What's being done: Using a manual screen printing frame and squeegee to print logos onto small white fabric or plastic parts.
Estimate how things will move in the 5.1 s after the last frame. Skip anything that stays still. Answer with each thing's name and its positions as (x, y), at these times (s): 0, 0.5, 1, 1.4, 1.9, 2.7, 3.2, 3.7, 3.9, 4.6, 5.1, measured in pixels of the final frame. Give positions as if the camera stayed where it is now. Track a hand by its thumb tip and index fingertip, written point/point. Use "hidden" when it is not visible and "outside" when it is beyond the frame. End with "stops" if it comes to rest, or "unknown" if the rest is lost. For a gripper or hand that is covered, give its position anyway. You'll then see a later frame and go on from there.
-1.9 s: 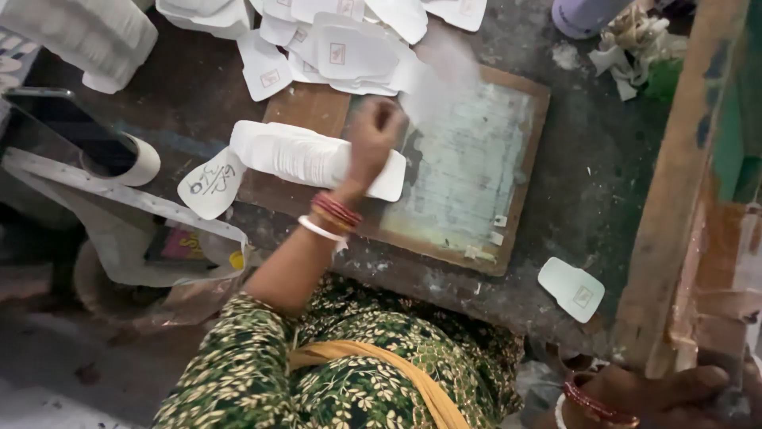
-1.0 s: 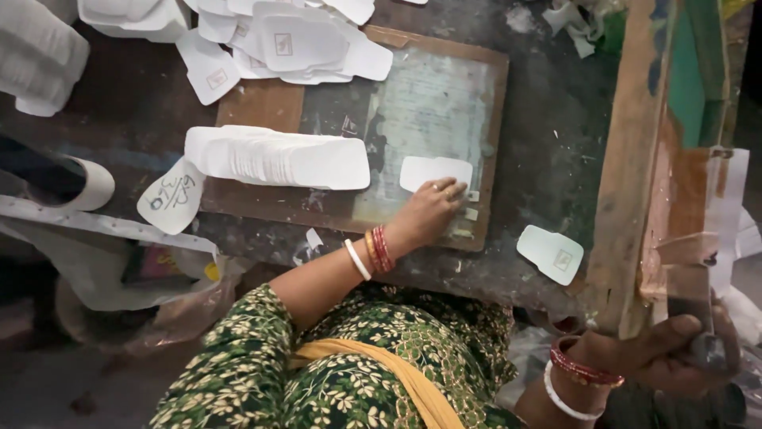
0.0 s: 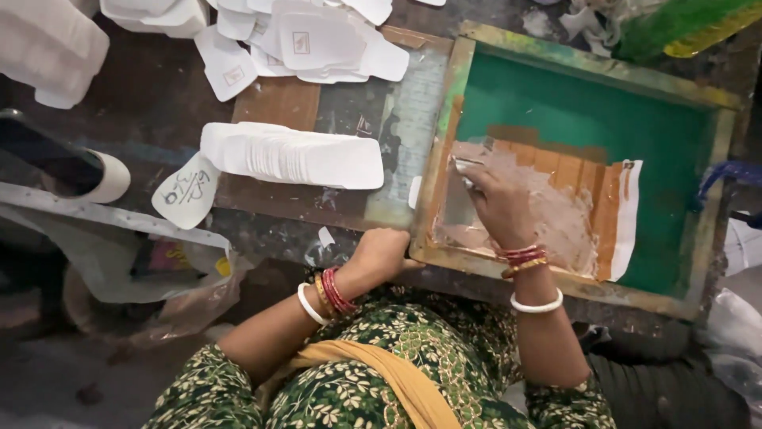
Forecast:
wooden screen printing frame with green mesh: (574, 173) (601, 156) (626, 154) (652, 146) (665, 156) (578, 166) (573, 168) (661, 146) (670, 145) (667, 154) (675, 160)
small ink-covered squeegee: (468, 169) (515, 259) (569, 275) (638, 274) (664, 264) (472, 229) (457, 234) (651, 264) (690, 272) (675, 273) (690, 263)
white tongue-shaped fabric piece: (416, 192) (416, 192) (428, 134) hidden hidden hidden hidden hidden hidden hidden hidden
white tongue-shaped fabric piece: (346, 162) (346, 162) (346, 162) (348, 163) (445, 176) (419, 191) (419, 191) (455, 204) (444, 176) hidden hidden
white tongue-shaped fabric piece: hidden hidden hidden hidden (348, 162) (348, 162) (348, 162) (348, 162) (348, 162) (341, 161) (442, 165)
left hand: (420, 267)/(397, 252) (444, 279)/(433, 277) (401, 135)/(395, 133) (381, 187)/(380, 174) (458, 212)/(476, 196) (439, 260)/(408, 253) (425, 262)/(403, 250) (431, 192)/(424, 171) (418, 153)/(414, 146) (392, 195)/(385, 172) (461, 210)/(474, 193)
right hand: (471, 188)/(464, 172) (503, 262)/(516, 259) (588, 298)/(598, 293) (633, 315)/(654, 311) (666, 313)/(683, 309) (483, 237)/(486, 222) (463, 265)/(452, 241) (663, 311)/(676, 303) (690, 317)/(703, 311) (681, 321)/(701, 317) (697, 316)/(711, 310)

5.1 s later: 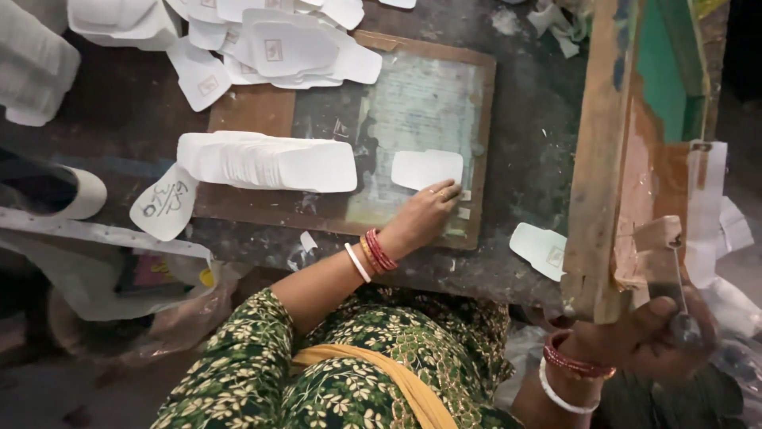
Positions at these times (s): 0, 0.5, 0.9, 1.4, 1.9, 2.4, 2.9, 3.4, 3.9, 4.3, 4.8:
wooden screen printing frame with green mesh: (643, 155) (644, 157) (561, 159) (548, 172) (552, 168) (643, 135) (663, 132) (659, 146) (660, 165) (617, 151) (543, 172)
small ink-covered squeegee: (662, 254) (658, 252) (490, 234) (441, 219) (439, 237) (647, 260) (666, 266) (674, 256) (686, 262) (598, 257) (442, 174)
white tongue-shaped fabric piece: (427, 169) (427, 193) (402, 196) (402, 196) (402, 196) (436, 207) hidden hidden hidden hidden hidden
white tongue-shaped fabric piece: (319, 166) (319, 166) (319, 166) (319, 166) (319, 166) (319, 166) (330, 169) (406, 194) (429, 192) (408, 194) (408, 194)
left hand: (446, 212)/(459, 196) (448, 226)/(456, 225) (422, 243)/(420, 251) (410, 269)/(385, 257) (416, 271)/(392, 256) (414, 192)/(408, 179) (364, 198)/(355, 167) (423, 228)/(427, 217) (441, 232)/(453, 216) (455, 265)/(459, 259) (404, 269)/(382, 256)
right hand: (670, 304)/(685, 298) (666, 300)/(683, 294) (503, 249)/(507, 238) (434, 226)/(448, 224) (448, 266)/(437, 245) (650, 302)/(663, 296) (677, 311)/(687, 307) (677, 301)/(689, 300) (694, 315)/(714, 307) (613, 280)/(626, 270) (448, 189)/(444, 176)

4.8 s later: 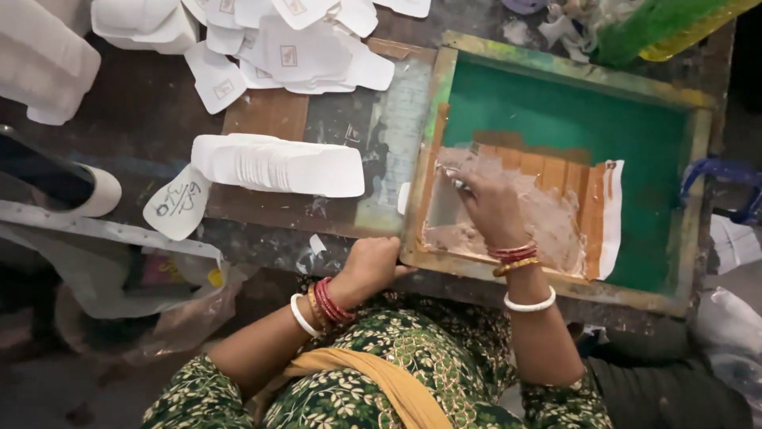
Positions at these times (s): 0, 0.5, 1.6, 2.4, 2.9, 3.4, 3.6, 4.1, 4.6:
wooden screen printing frame with green mesh: (557, 175) (581, 155) (639, 142) (653, 162) (646, 160) (554, 169) (553, 173) (579, 157) (630, 158)
small ink-covered squeegee: (452, 175) (504, 246) (641, 259) (654, 259) (649, 251) (467, 201) (448, 172) (508, 263) (630, 274)
white tongue-shaped fabric piece: (327, 169) (327, 169) (352, 177) (439, 175) (434, 198) (391, 206) (391, 206) (391, 206) (412, 126)
left hand: (411, 271)/(390, 258) (431, 291)/(430, 278) (383, 199)/(383, 191) (456, 211)/(466, 193) (451, 233)/(461, 230) (414, 271)/(388, 256) (409, 270)/(387, 259) (440, 296)/(414, 276) (390, 125)/(383, 127)
right hand: (459, 191)/(454, 178) (505, 263)/(516, 259) (642, 306)/(653, 304) (668, 306)/(680, 300) (662, 301)/(675, 294) (458, 209)/(460, 208) (451, 190)/(442, 176) (505, 264)/(513, 258) (624, 310)/(640, 304)

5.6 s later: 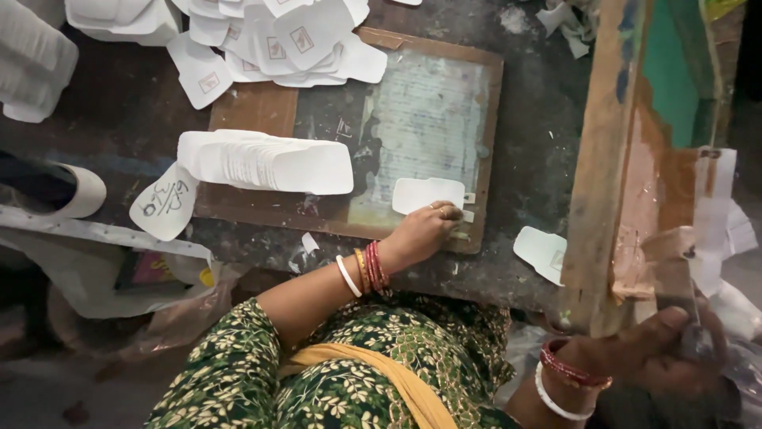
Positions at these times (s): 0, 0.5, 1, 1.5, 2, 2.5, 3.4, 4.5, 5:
wooden screen printing frame with green mesh: (652, 161) (555, 157) (548, 163) (555, 172) (580, 152) (618, 157) (617, 152) (559, 163) (555, 169)
small ink-covered squeegee: (673, 265) (465, 224) (473, 227) (450, 179) (526, 259) (626, 284) hidden (449, 198) (451, 242)
white tongue-shaped fabric piece: (429, 197) (395, 192) (395, 192) (395, 192) (395, 192) (323, 98) (267, 53) stops
white tongue-shaped fabric piece: (314, 167) (314, 167) (314, 167) (314, 167) (314, 167) (314, 167) (423, 175) (409, 194) (409, 194)
left hand: (451, 230)/(460, 224) (425, 267)/(415, 258) (415, 272)/(392, 265) (414, 269)/(389, 260) (438, 276)/(443, 252) (340, 117)/(336, 123) (446, 210)/(453, 198) (414, 268)/(387, 255) (417, 276)/(393, 263)
right hand: (681, 318)/(701, 310) (472, 239)/(474, 224) (475, 242)/(471, 223) (453, 197)/(446, 184) (525, 269)/(531, 263) (621, 308)/(634, 305) (584, 278)/(601, 268) (453, 217)/(452, 204) (461, 275)/(452, 251)

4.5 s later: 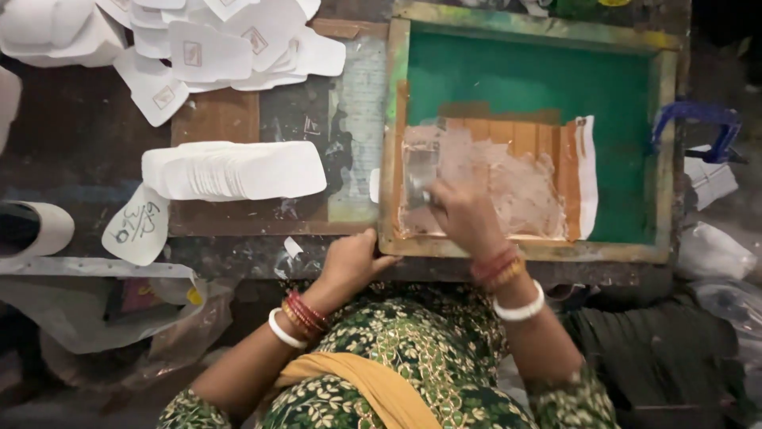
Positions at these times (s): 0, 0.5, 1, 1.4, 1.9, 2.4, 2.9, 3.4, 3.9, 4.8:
wooden screen printing frame with green mesh: (531, 133) (527, 141) (608, 114) (603, 108) (609, 115) (620, 130) (540, 130) (526, 141) (576, 112) hidden
small ink-covered squeegee: (423, 185) (430, 231) (644, 228) (631, 233) (630, 238) (644, 229) (478, 224) (421, 195) (555, 238) hidden
white tongue-shaped fabric piece: (375, 185) (375, 185) (419, 193) hidden hidden hidden hidden hidden hidden hidden
white tongue-shaped fabric piece: (287, 169) (287, 169) (287, 169) (281, 182) (376, 192) (404, 187) (376, 192) (376, 192) (399, 198) hidden
white tongue-shaped fabric piece: hidden hidden hidden hidden (280, 175) (280, 175) (280, 175) (280, 175) (280, 175) (302, 188)
left hand: (398, 261)/(370, 251) (401, 270)/(375, 259) (388, 173)/(383, 171) (327, 199)/(312, 175) (399, 219)/(406, 206) (426, 221)/(435, 210) (410, 254)/(413, 249) (390, 264)/(366, 255) (403, 229)/(407, 197) (335, 220)/(331, 200)
right hand: (430, 204)/(426, 191) (445, 263)/(432, 241) (656, 279)/(674, 275) (641, 286)/(666, 273) (650, 283)/(664, 274) (656, 281)/(668, 271) (483, 236)/(490, 224) (425, 223)/(413, 206) (490, 239)/(497, 229) unknown

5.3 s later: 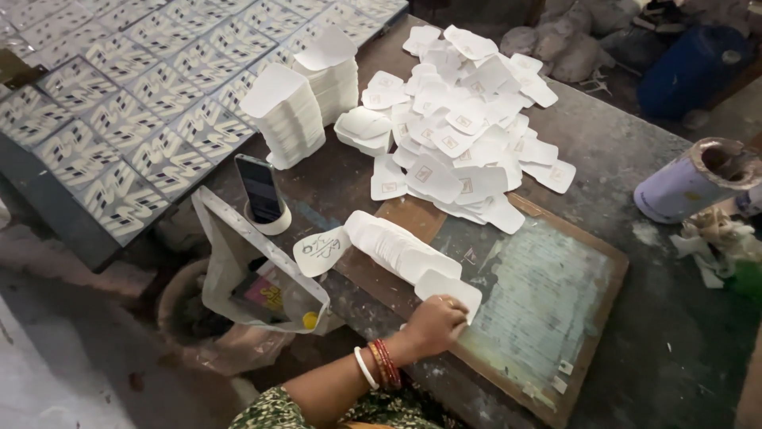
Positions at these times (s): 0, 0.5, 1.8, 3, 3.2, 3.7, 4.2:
wooden screen printing frame with green mesh: hidden outside (661, 359) (699, 345) (719, 351) (754, 370) outside
small ink-covered squeegee: hidden hidden (595, 409) outside outside outside outside
white tongue-shaped fabric piece: (448, 294) (498, 328) (491, 319) (520, 338) (528, 343) (452, 155) (452, 155)
white tongue-shaped fabric piece: (430, 267) (430, 267) (430, 267) (430, 267) (430, 267) (479, 298) (526, 327)
left hand: (466, 320)/(466, 318) (507, 368)/(520, 356) (482, 395)/(458, 373) (514, 339)/(514, 313) (507, 309)/(504, 302) (482, 338)/(489, 332) (529, 373)/(538, 371)

